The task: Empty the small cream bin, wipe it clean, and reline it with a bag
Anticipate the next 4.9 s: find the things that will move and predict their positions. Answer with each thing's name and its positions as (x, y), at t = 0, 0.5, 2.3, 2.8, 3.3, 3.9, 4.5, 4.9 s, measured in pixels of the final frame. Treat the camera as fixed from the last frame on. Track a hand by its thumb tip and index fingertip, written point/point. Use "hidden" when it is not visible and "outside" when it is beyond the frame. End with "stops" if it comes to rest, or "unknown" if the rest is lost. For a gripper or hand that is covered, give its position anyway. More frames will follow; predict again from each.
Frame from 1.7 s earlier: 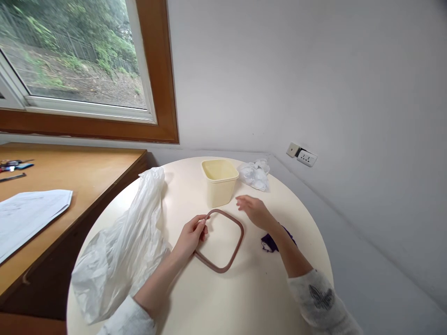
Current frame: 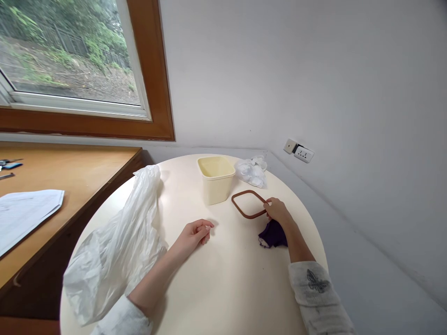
large white plastic bag: (118, 248) (118, 248) hidden (238, 217) (211, 194) (241, 224) (330, 147) (307, 107)
left hand: (213, 225)/(215, 230) (212, 226)/(215, 231) (199, 229)/(198, 206) (205, 240)/(205, 247) (213, 206)/(217, 219) (212, 244)/(214, 251) (193, 219)/(193, 208) (190, 219)/(191, 209)

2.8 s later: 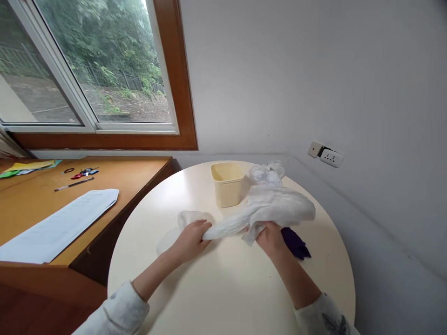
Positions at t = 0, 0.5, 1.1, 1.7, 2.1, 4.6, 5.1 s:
small cream bin: (228, 184) (228, 184) (228, 184) (228, 184) (228, 184) (201, 198) (197, 197)
large white plastic bag: (244, 220) (218, 196) (246, 226) (307, 149) (282, 112) hidden (230, 208)
left hand: (209, 236)/(208, 242) (210, 203)/(212, 215) (213, 239)/(214, 246) (203, 218)/(205, 208) (201, 217)/(203, 209) (189, 204)/(189, 194) (173, 201)/(183, 209)
right hand: (257, 216)/(255, 210) (235, 234)/(227, 230) (262, 211)/(264, 213) (324, 134)/(328, 132) (299, 97)/(301, 97) unknown

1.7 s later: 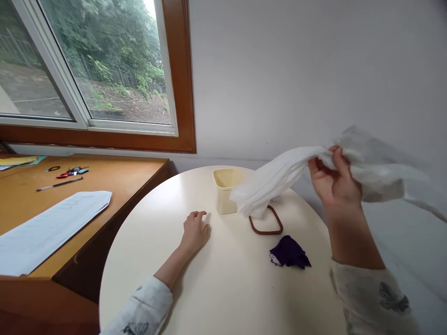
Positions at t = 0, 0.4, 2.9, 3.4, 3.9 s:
small cream bin: (228, 191) (228, 191) (207, 205) stops
large white plastic bag: (328, 166) (302, 129) hidden (239, 217) (240, 212)
left hand: (206, 225)/(207, 214) (204, 224)/(205, 215) (193, 211)/(193, 200) (181, 209)/(190, 217) (214, 230)/(220, 225)
right hand: (337, 151)/(340, 149) (314, 114)/(316, 115) unknown

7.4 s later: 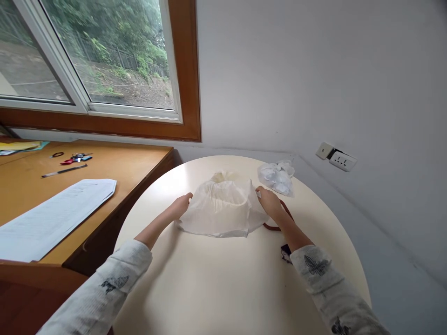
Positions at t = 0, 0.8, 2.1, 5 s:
small cream bin: (228, 203) (228, 203) (227, 217) (236, 224)
large white plastic bag: (223, 207) (224, 215) (225, 223) (229, 228)
left hand: (196, 200)/(193, 197) (209, 230)/(207, 237) (217, 222)/(218, 223) (232, 261)/(232, 267)
right hand: (257, 197)/(255, 193) (250, 226)/(249, 231) (264, 225)/(256, 225) (216, 224)/(217, 220)

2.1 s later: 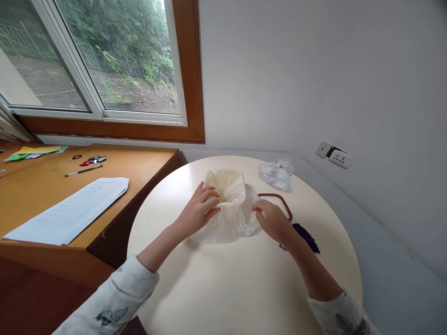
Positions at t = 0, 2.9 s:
small cream bin: (226, 201) (235, 212)
left hand: (218, 207)/(219, 208) (230, 237)/(230, 243)
right hand: (260, 212)/(253, 212) (218, 213)/(219, 210)

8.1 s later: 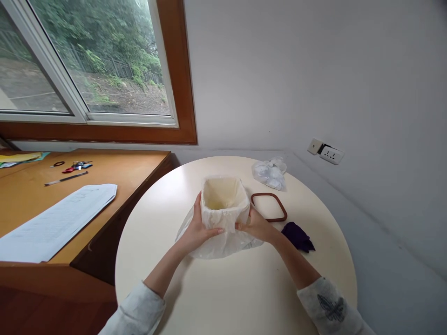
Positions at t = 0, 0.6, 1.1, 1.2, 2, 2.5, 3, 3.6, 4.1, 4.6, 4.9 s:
small cream bin: (224, 207) (223, 211) (223, 211) (224, 214) (229, 220) (228, 219) (222, 218) (209, 207) (213, 207) stops
large white plastic bag: (223, 221) (221, 226) (220, 227) (220, 230) (224, 232) (225, 230) (218, 236) (207, 223) (212, 221) (216, 216) (214, 216)
left hand: (223, 229)/(201, 191) (200, 188)/(214, 185) (207, 190)/(201, 194) (208, 191)/(202, 193) (216, 197)/(212, 198) (213, 199)/(209, 200) (206, 195)/(201, 196) (198, 184)/(192, 187) (206, 215)/(189, 180) (210, 218)/(190, 187) (209, 216)/(190, 187)
right hand: (234, 227)/(239, 193) (241, 183)/(236, 175) (242, 183)/(240, 173) (234, 185)/(228, 185) unknown

